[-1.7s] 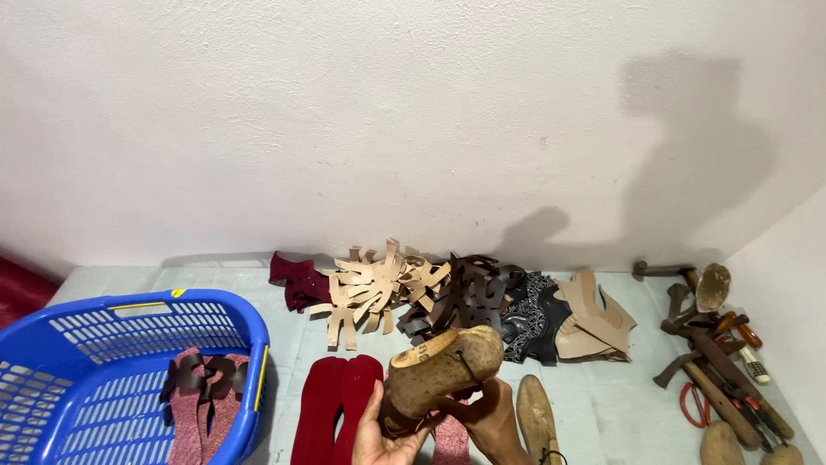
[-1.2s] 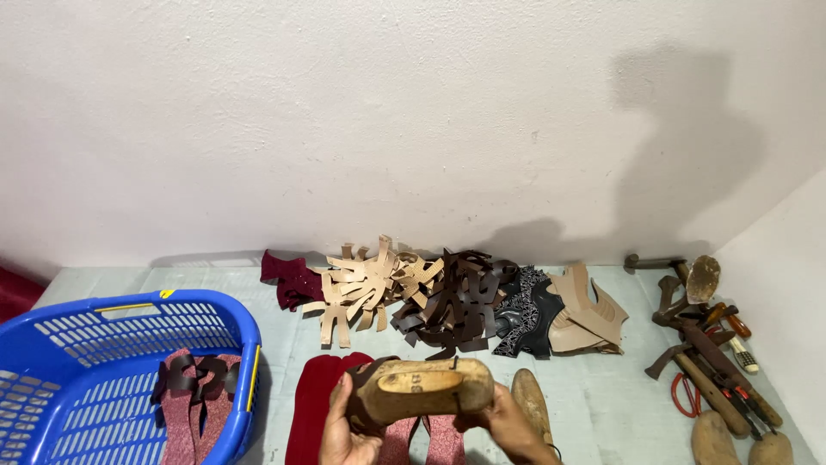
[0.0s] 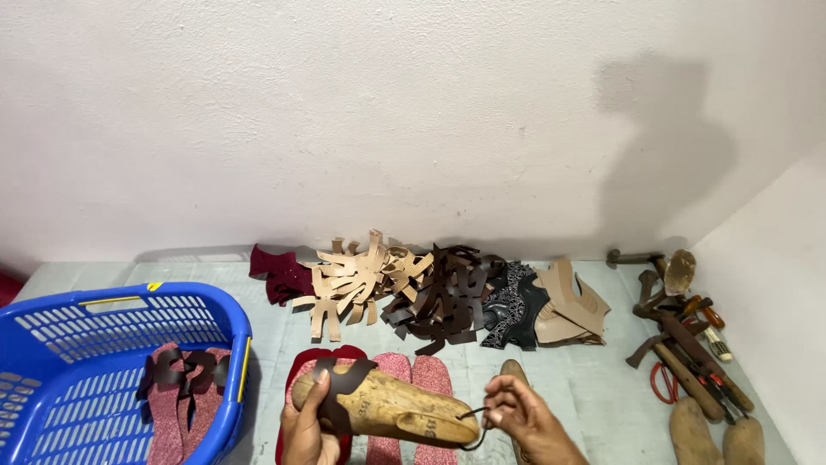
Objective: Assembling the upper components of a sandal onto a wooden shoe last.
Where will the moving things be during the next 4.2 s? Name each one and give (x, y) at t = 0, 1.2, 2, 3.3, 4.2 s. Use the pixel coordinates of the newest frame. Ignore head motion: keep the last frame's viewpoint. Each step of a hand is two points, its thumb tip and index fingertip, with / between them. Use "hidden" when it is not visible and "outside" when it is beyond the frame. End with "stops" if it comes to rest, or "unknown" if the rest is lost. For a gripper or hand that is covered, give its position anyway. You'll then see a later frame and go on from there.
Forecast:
wooden shoe last with black cord: (390, 407) (532, 433) (561, 416) (546, 393) (546, 393)
pink sandal with dark brown strap: (339, 390) (415, 438) (471, 440) (495, 442) outside
left hand: (323, 379)/(324, 369) (389, 403)/(391, 403) (452, 408)/(449, 409) (472, 392)/(492, 407) outside
right hand: (489, 412)/(488, 393) outside/(567, 445) (554, 438)/(579, 430) (519, 452)/(498, 411) outside/(450, 436)

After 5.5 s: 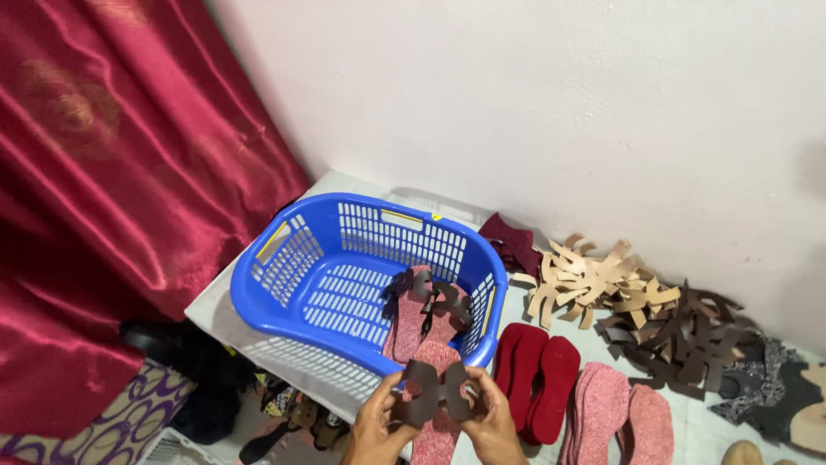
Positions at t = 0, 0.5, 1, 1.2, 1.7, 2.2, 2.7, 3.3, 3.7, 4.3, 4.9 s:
pink sandal with dark brown strap: (435, 402) (444, 327) (438, 288) (440, 284) (443, 306) (456, 298) stops
left hand: (418, 430)/(408, 372) (424, 335)/(416, 293) (430, 285)/(430, 249) (432, 284)/(430, 252) (431, 322)/(425, 290) (438, 315)/(441, 286) (480, 403)/(496, 386) (549, 431)/(546, 414) (578, 421)/(570, 400) (582, 412)/(569, 391) (570, 430)/(569, 419)
right hand: (444, 412)/(454, 371) (461, 336)/(472, 290) (459, 292)/(472, 248) (459, 286)/(470, 248) (458, 309)/(468, 273) (472, 310)/(496, 274) (539, 421)/(558, 404) (601, 455)/(604, 445) (609, 424)/(607, 411) (602, 422)/(606, 405) outside

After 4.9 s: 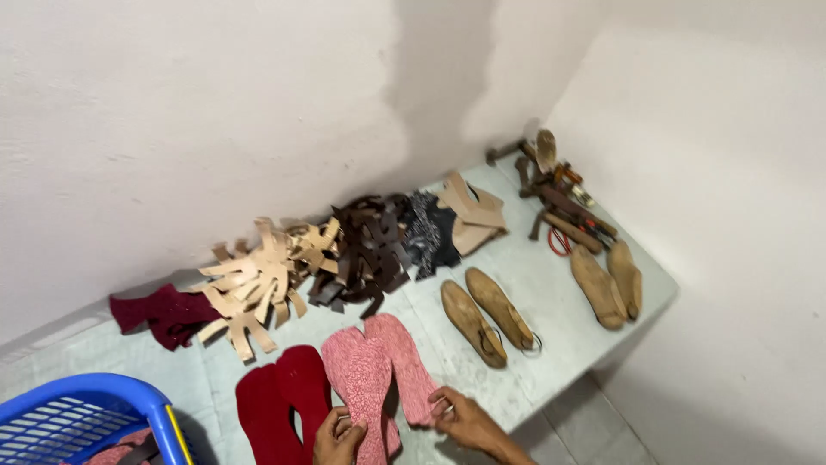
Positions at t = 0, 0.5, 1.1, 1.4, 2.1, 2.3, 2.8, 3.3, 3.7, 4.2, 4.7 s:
wooden shoe last with black cord: (472, 323) (472, 323) (475, 317) (471, 314) (478, 307) (465, 307) (448, 313) (436, 320) (436, 317) (433, 312) (406, 311)
pink patterned insole: (364, 394) (400, 389) (428, 359) (430, 358) (439, 329) (435, 323) (437, 314) (429, 321) (424, 316) (431, 304) (405, 301)
left hand: (364, 425)/(358, 414) (393, 423)/(386, 410) (423, 382)/(404, 370) (425, 378)/(408, 372) (436, 351)/(408, 335) (440, 350)/(411, 329) (474, 332)/(408, 315) (483, 338)/(398, 320) (480, 335)/(387, 312) (468, 316)/(376, 289) (419, 312)/(334, 307)
right hand: (433, 425)/(431, 403) (482, 404)/(488, 387) (480, 352)/(487, 319) (475, 351)/(485, 307) (482, 334)/(480, 290) (472, 343)/(471, 287) (460, 357)/(455, 300) (452, 348)/(447, 310) (452, 353)/(444, 300) (471, 361)/(469, 328) (479, 363)/(474, 355)

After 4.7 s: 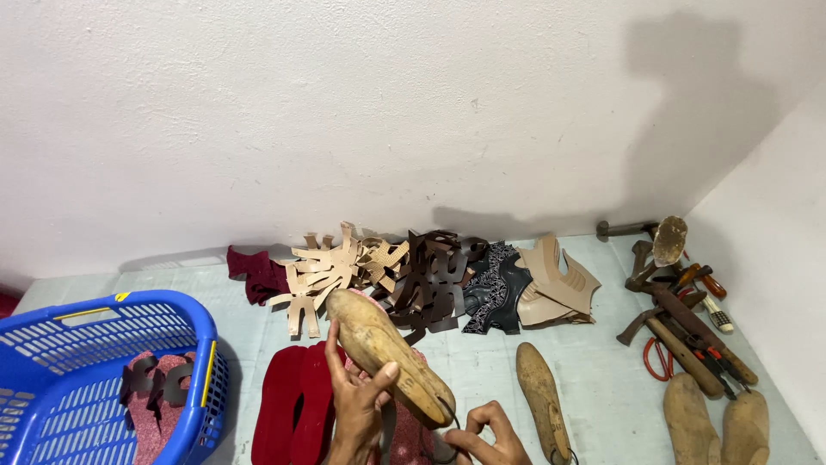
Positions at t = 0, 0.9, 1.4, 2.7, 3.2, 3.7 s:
wooden shoe last with black cord: (388, 358) (386, 365) (393, 381) (375, 390) (397, 383) (412, 379)
pink patterned insole: (379, 349) (384, 355) (386, 358) (385, 375) (410, 365) (428, 358)
left hand: (392, 366)/(332, 326) (359, 365)/(327, 356) (348, 374)/(353, 349) (371, 423)/(329, 380) unknown
right hand: (457, 448)/(450, 437) (463, 445)/(472, 415) (467, 419)/(475, 398) (464, 372)/(467, 369) (449, 315)/(462, 302) (458, 311)/(465, 311)

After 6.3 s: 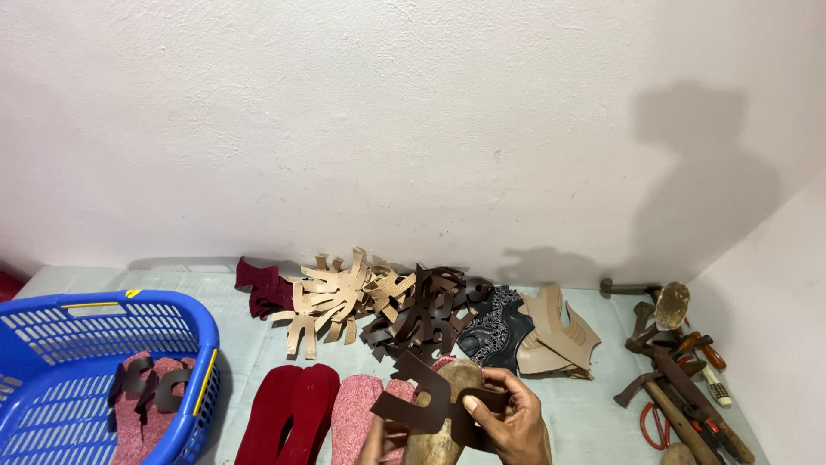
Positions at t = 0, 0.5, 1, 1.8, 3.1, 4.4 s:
wooden shoe last with black cord: (444, 420) (445, 421) (442, 432) (447, 433) (445, 428) (430, 437)
pink patterned insole: (443, 366) (437, 376) (432, 392) (436, 406) (432, 390) (428, 420)
dark brown leather sandal upper: (436, 402) (441, 412) (428, 427) (431, 442) (447, 435) (450, 451)
right hand: (469, 397)/(472, 376) (460, 412)/(465, 385) (463, 428)/(469, 401) (462, 436)/(471, 412) (464, 426)/(469, 401) (480, 422)/(477, 419)

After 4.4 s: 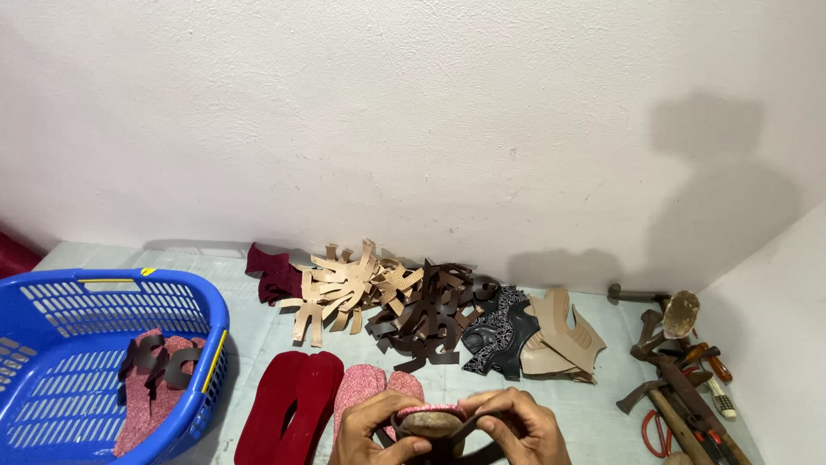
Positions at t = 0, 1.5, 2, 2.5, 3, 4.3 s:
wooden shoe last with black cord: (432, 428) (431, 457) (425, 432) (422, 427) (427, 429) (426, 438)
pink patterned insole: (431, 411) (426, 445) (420, 415) (407, 395) (386, 371) (388, 411)
dark brown leather sandal upper: (452, 443) (452, 436) (446, 442) (434, 425) (411, 405) (425, 436)
left hand: (429, 445)/(421, 407) (408, 450)/(420, 429) (419, 444)/(415, 411) (409, 423)/(417, 421) (382, 396)/(390, 408) (401, 442)/(396, 409)
right hand: (483, 417)/(480, 415) (461, 432)/(462, 428) (442, 449)/(450, 399) (426, 443)/(439, 389) (444, 456)/(465, 396) (456, 445)/(462, 394)

